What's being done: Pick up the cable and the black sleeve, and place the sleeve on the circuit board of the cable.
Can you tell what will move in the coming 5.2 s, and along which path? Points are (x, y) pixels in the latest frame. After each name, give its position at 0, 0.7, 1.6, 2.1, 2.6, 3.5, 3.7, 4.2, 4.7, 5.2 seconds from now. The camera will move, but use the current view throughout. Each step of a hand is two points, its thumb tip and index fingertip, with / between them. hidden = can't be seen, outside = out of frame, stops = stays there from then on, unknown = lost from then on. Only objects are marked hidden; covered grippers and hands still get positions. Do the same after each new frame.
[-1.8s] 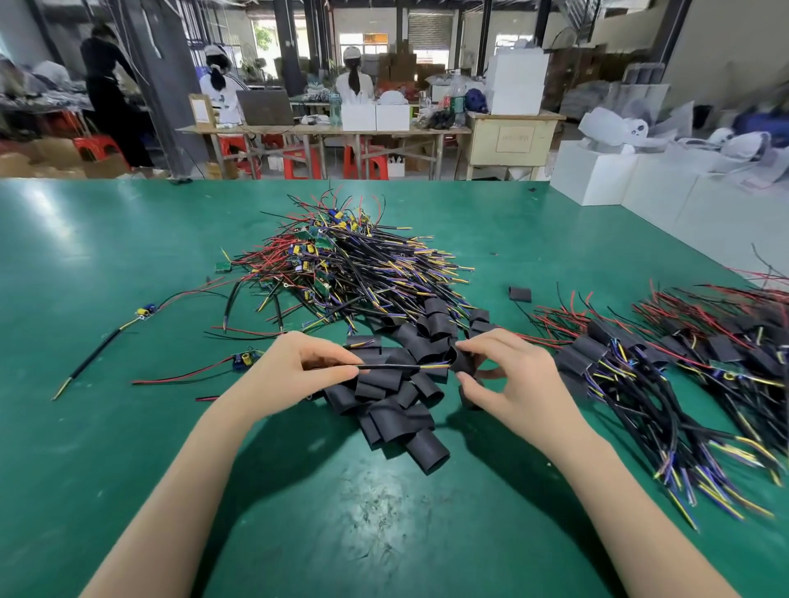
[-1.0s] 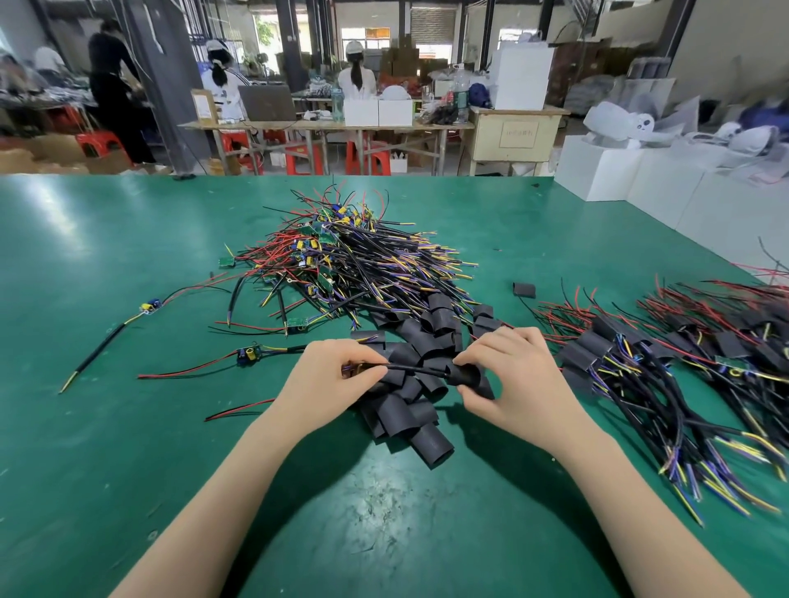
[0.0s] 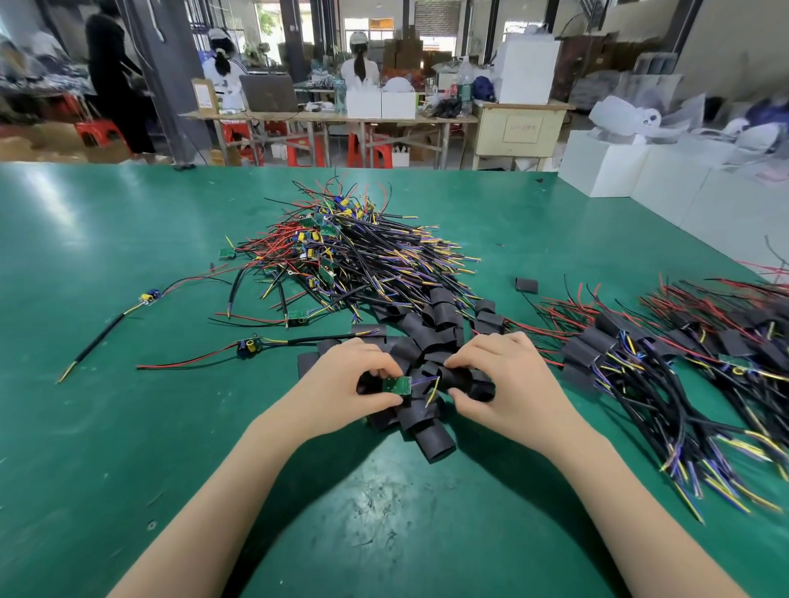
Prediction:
cable with circuit board: (399, 386) (418, 377) (429, 376) (430, 368) (431, 363) (465, 352) (575, 309) hidden hidden hidden
black sleeve: (456, 377) (443, 380) (440, 378) (434, 367) (437, 363) (465, 352) (574, 308) hidden hidden hidden
left hand: (402, 396)/(399, 376) (414, 386)/(423, 365) (408, 378)/(412, 346) (407, 375)/(399, 360) (406, 371)/(410, 353) (406, 364)/(408, 350) (383, 346)/(390, 343) (382, 347)/(388, 347) (371, 351)/(377, 354) (328, 333)/(338, 326)
right hand: (452, 390)/(451, 371) (437, 395)/(435, 371) (434, 385)/(428, 359) (431, 392)/(453, 384) (443, 378)/(437, 366) (472, 363)/(488, 371) (579, 322)/(596, 328) (558, 331)/(591, 313) (534, 298)/(530, 290) (540, 300)/(534, 291)

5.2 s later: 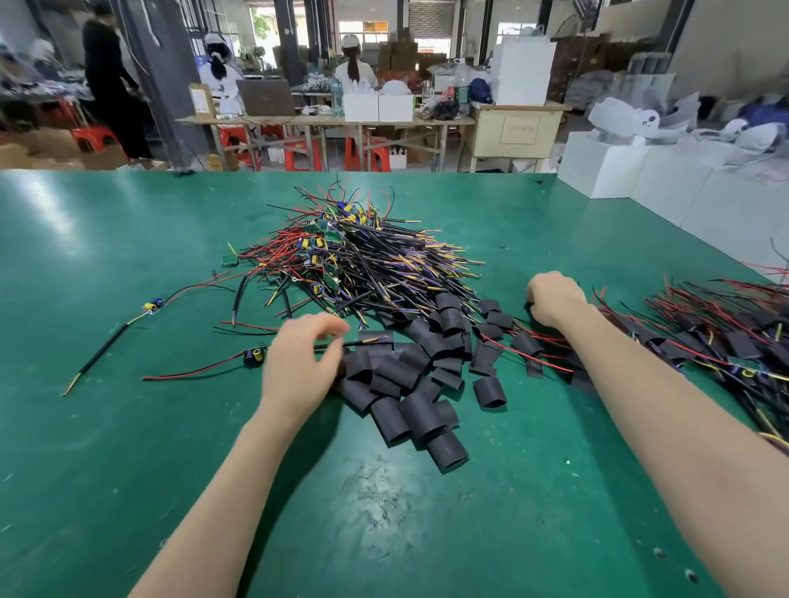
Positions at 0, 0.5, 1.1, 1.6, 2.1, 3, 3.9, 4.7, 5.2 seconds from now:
cable with circuit board: (256, 356) (256, 351) (324, 352) (325, 354) (373, 373) (427, 381) (432, 382) (435, 373) (436, 375)
black sleeve: (530, 293) (516, 265) (504, 351) (505, 358) (477, 379) (467, 381) (459, 384) (451, 373) (449, 376)
left hand: (336, 341)/(346, 334) (284, 341)/(286, 337) (358, 347)/(365, 345) (354, 347)/(364, 345) (400, 375)/(410, 367) (429, 391)/(424, 373) (419, 389)/(425, 371) (416, 387)/(410, 366) (417, 385)/(412, 364)
right hand: (545, 303)/(539, 295) (514, 269)/(527, 241) (488, 358)/(481, 300) (481, 368)/(474, 304) (463, 388)/(441, 335) (452, 391)/(439, 372) (444, 396)/(428, 374) (444, 387)/(440, 361) (436, 393)/(436, 375)

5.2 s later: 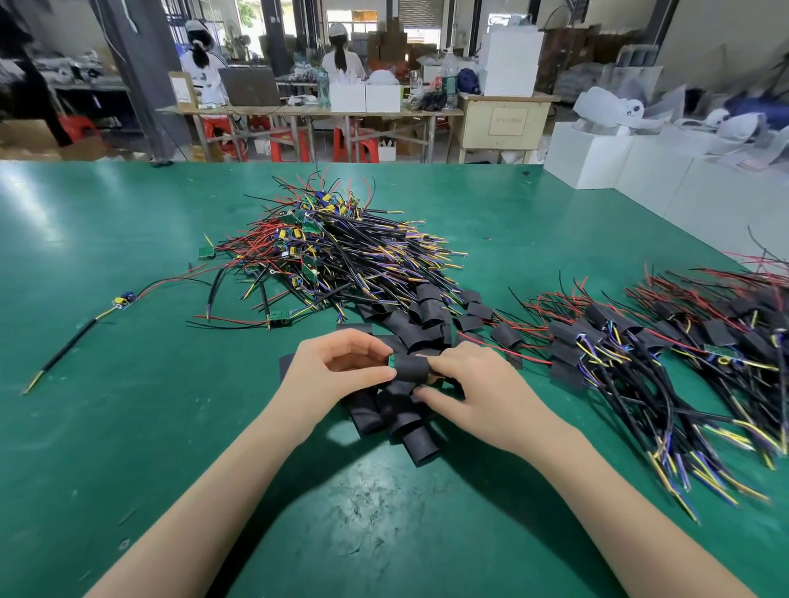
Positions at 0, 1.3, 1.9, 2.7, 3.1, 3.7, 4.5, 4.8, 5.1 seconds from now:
cable with circuit board: (408, 367) (455, 318) hidden hidden hidden hidden hidden hidden hidden
black sleeve: (412, 367) (456, 317) hidden hidden hidden hidden hidden hidden hidden
cable with circuit board: (280, 323) (280, 323) (280, 323) (295, 319) (300, 318) (272, 329) (299, 354) (319, 364) (338, 369)
black sleeve: (464, 384) (464, 384) (464, 384) (470, 381) (477, 381) (483, 348) (460, 338) (460, 356) (453, 366)
left hand: (391, 378)/(387, 357) (375, 348)/(384, 338) (335, 325)/(347, 326) (308, 335)/(313, 318) (321, 310)/(319, 299) (316, 322)/(323, 326) (349, 361)/(351, 364) (370, 370)/(377, 370) (384, 370)/(395, 362)
right hand: (412, 386)/(414, 368) (448, 331)/(473, 335) (605, 288)/(610, 291) (456, 381)/(471, 372) (457, 390)/(486, 385) (477, 361)/(483, 357) (461, 355)/(452, 329) (464, 370)/(462, 353) (451, 380)/(456, 368)

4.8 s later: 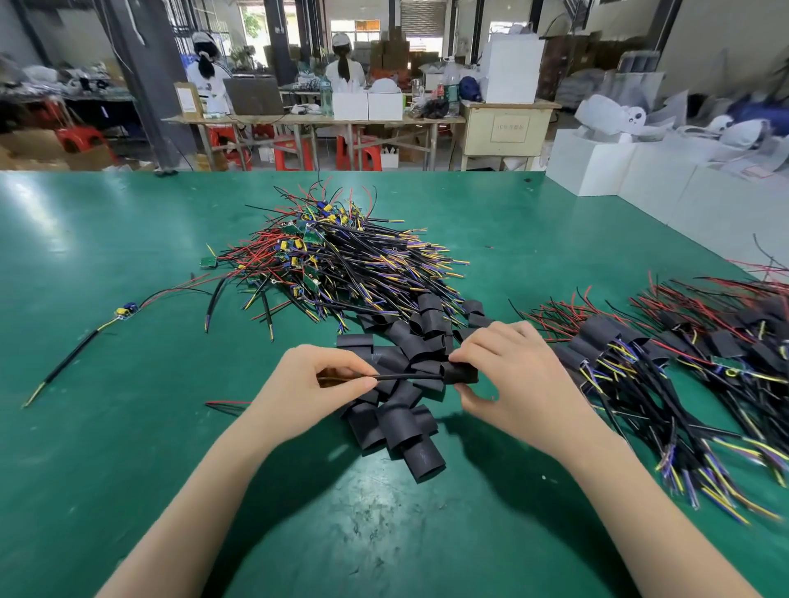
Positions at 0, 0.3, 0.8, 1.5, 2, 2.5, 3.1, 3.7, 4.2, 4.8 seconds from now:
cable with circuit board: (318, 379) (337, 383) (379, 399) (398, 390) (394, 393) (390, 392) (402, 383) (407, 370) (412, 371) (409, 378)
black sleeve: (460, 372) (453, 381) (447, 381) (428, 391) (425, 392) (417, 389) (422, 382) (420, 367) (420, 367) (413, 376)
left hand: (370, 383)/(377, 383) (384, 383)/(395, 376) (387, 411)/(389, 386) (400, 385)/(402, 376) (394, 377)/(394, 380) (392, 371)/(389, 373) (398, 392)/(396, 378) (387, 378)/(387, 367) (395, 383)/(395, 369) (394, 388)/(389, 376)
right hand: (465, 383)/(463, 366) (453, 394)/(457, 381) (447, 399)/(450, 380) (424, 402)/(421, 379) (424, 405)/(410, 374) (422, 400)/(411, 374) (429, 393)/(417, 366) (420, 392)/(422, 369) (422, 382)/(423, 340) (418, 389)/(411, 362)

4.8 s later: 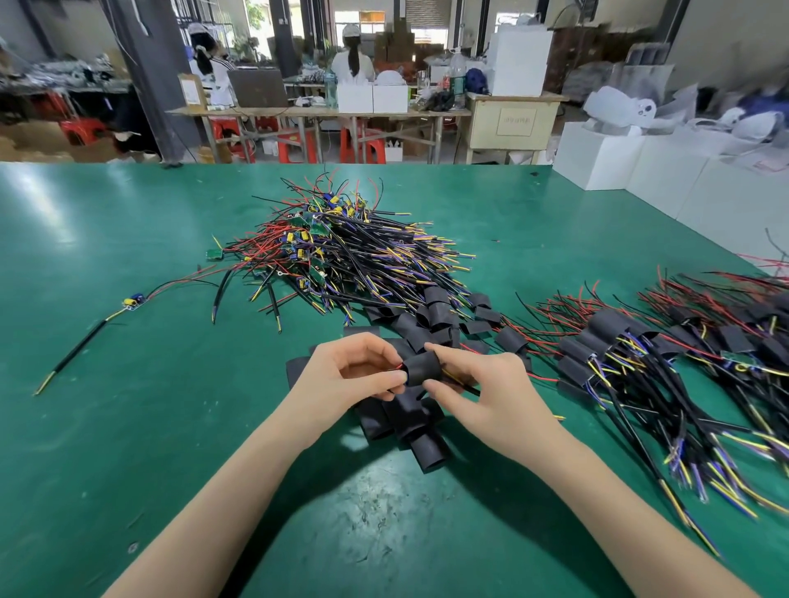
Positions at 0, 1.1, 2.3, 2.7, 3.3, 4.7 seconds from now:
cable with circuit board: hidden hidden (311, 353) (310, 361) (316, 368) (395, 381)
black sleeve: (429, 450) (429, 450) (458, 412) (469, 363) (459, 362) (429, 387)
left hand: (402, 379)/(396, 368) (337, 315)/(347, 294) (353, 344)/(360, 349) (360, 356)/(365, 366) (362, 366)/(367, 373) (391, 390)/(399, 372)
right hand: (426, 381)/(419, 354) (439, 398)/(446, 377) (451, 421)/(468, 401) (463, 382)/(465, 358) (455, 379)/(454, 353) (420, 393)/(424, 372)

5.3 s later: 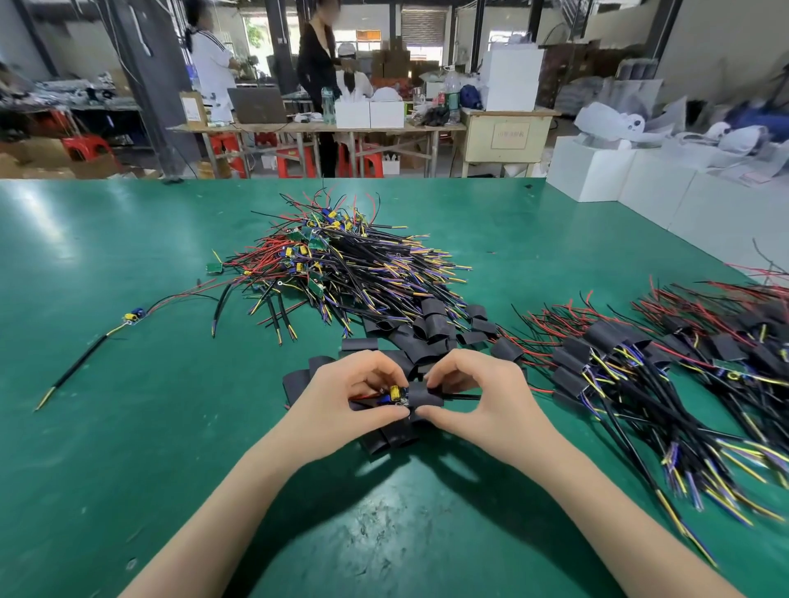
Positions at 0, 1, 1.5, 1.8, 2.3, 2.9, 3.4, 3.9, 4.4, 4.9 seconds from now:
cable with circuit board: (394, 395) (400, 395) (397, 397) (395, 397) (402, 397) (409, 401) (415, 403) (412, 395) (415, 388) (418, 395)
left hand: (405, 411)/(403, 385) (407, 400)/(405, 393) (402, 390)/(393, 397) (408, 393)/(400, 392) (407, 410)/(415, 368) (396, 414)/(410, 392) (406, 415)/(405, 390) (400, 405)/(397, 392) (400, 395)/(400, 382) (404, 405)/(405, 393)
right hand: (418, 411)/(430, 387) (421, 415)/(417, 383) (419, 413)/(413, 389) (412, 422)/(409, 389) (420, 419)/(415, 386) (424, 423)/(418, 391) (414, 426)/(415, 383) (413, 410)/(429, 407) (421, 403)/(417, 354) (422, 403)/(414, 380)

